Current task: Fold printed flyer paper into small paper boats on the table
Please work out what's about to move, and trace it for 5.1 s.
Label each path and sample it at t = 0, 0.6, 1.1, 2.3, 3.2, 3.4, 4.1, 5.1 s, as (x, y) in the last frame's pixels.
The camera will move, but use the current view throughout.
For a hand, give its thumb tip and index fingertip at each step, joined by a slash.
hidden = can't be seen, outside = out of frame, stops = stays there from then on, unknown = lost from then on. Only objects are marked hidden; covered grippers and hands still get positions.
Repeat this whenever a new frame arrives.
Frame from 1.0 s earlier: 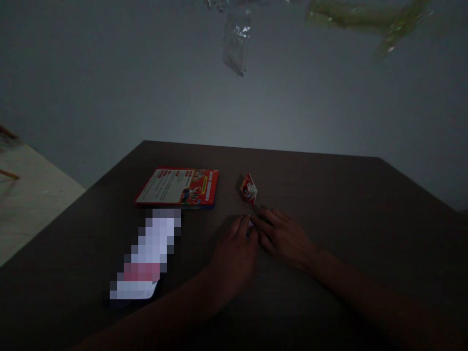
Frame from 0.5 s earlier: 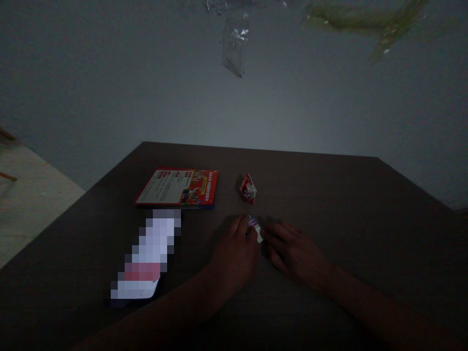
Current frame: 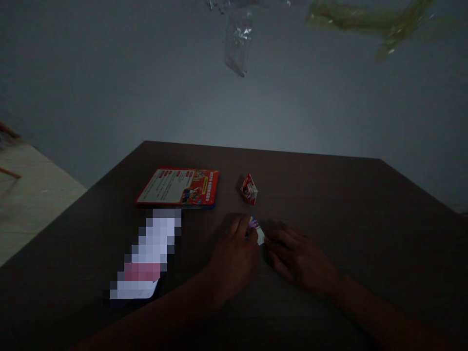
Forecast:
folded blue multicolored flyer: (256, 231) (260, 233) (260, 232) (257, 229) (257, 228) (256, 227) (251, 226) (247, 223)
left hand: (256, 245)/(260, 231) (260, 252)/(269, 241) (250, 251)/(266, 237) (264, 259)/(269, 241) (263, 256)/(265, 238) (263, 256)/(264, 237) (260, 250)/(264, 236) (253, 248)/(257, 232)
right hand: (272, 253)/(264, 247) (273, 254)/(264, 251) (281, 248)/(270, 240) (272, 244)/(260, 225) (267, 241)/(256, 218) (265, 242)/(255, 218) (269, 250)/(264, 236) (259, 237)/(251, 218)

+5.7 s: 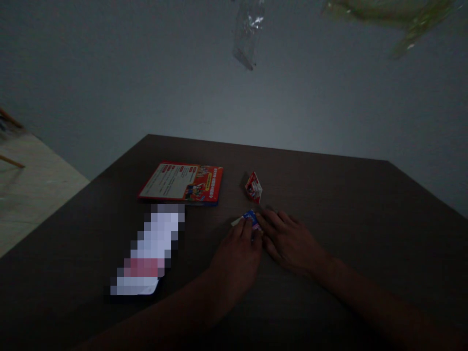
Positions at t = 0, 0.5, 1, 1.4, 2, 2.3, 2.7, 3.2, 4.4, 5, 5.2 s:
folded blue multicolored flyer: (249, 220) (250, 220) (249, 221) (249, 222) (257, 227) (259, 229) (259, 229) (261, 236) (264, 240) stops
left hand: (255, 246)/(260, 229) (255, 244)/(260, 228) (254, 247)/(257, 230) (251, 246)/(259, 231) (258, 247)/(258, 241) (262, 247)/(258, 244) (267, 244)/(259, 241) (252, 238)/(252, 240) (254, 231)/(249, 235) stops
right hand: (264, 238)/(254, 217) (267, 247)/(258, 223) (260, 234)/(250, 212) (261, 234)/(252, 214) (274, 249)/(267, 240) (273, 248)/(265, 238) (271, 246)/(263, 239) (276, 242)/(267, 238) (276, 231)/(279, 239) (274, 228)/(278, 237) (273, 228)/(277, 236)

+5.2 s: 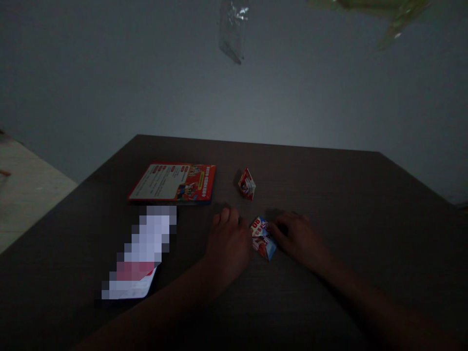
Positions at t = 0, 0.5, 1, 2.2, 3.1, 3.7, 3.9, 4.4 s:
left hand: (251, 230)/(244, 232) (251, 231)/(245, 232) (251, 231)/(246, 233) (249, 238)/(261, 223) (248, 237)/(261, 221) (257, 233)/(259, 225) stops

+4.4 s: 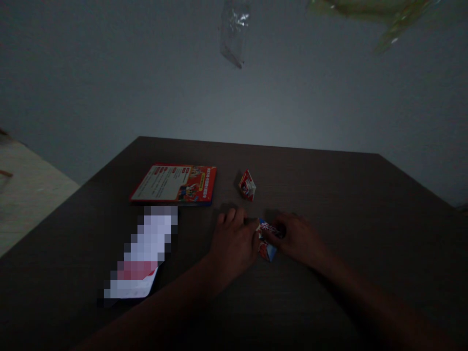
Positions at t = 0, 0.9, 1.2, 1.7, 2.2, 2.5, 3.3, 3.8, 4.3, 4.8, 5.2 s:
right hand: (266, 231)/(274, 232) (268, 231)/(276, 235) (268, 231)/(277, 235) (270, 230)/(277, 236) (272, 230)/(279, 237) (273, 231)/(280, 238) (278, 231)/(282, 238) (280, 232)/(283, 239) (273, 230)/(280, 236) stops

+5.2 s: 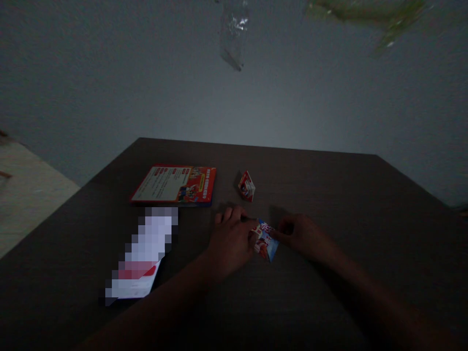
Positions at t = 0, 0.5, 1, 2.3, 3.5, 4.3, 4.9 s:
left hand: (255, 233)/(260, 227) (250, 236)/(261, 225) (248, 237)/(262, 224) (264, 248)/(268, 242) (275, 263)/(266, 240) (259, 241)/(263, 235) (259, 238)/(265, 235)
right hand: (271, 231)/(280, 238) (271, 231)/(281, 238) (271, 232)/(280, 238) (271, 232)/(279, 236) (280, 235)/(275, 235) (273, 248)/(263, 243) (276, 242)/(268, 229)

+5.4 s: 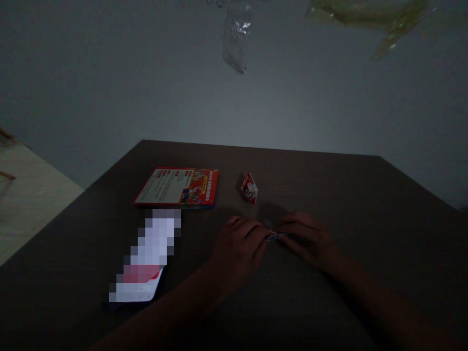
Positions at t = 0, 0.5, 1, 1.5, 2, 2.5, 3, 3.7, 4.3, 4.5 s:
folded blue multicolored flyer: (271, 235) (276, 224) (277, 234) (267, 231) (264, 233) stops
left hand: (268, 239)/(273, 236) (260, 235)/(264, 216) (263, 244)/(280, 229) (265, 255)/(274, 250) (264, 252)/(269, 246) (264, 254)/(269, 247) (256, 245)/(259, 240) (260, 245)/(261, 243) (262, 239)/(260, 236) (261, 237)/(259, 236)
right hand: (282, 237)/(277, 234) (288, 232)/(286, 226) (283, 224)/(279, 211) (280, 243)/(272, 231) (275, 251)/(266, 239) (275, 251)/(266, 243) (278, 246)/(268, 243) (274, 246)/(266, 241) (274, 241)/(268, 239) (273, 239)/(269, 239)

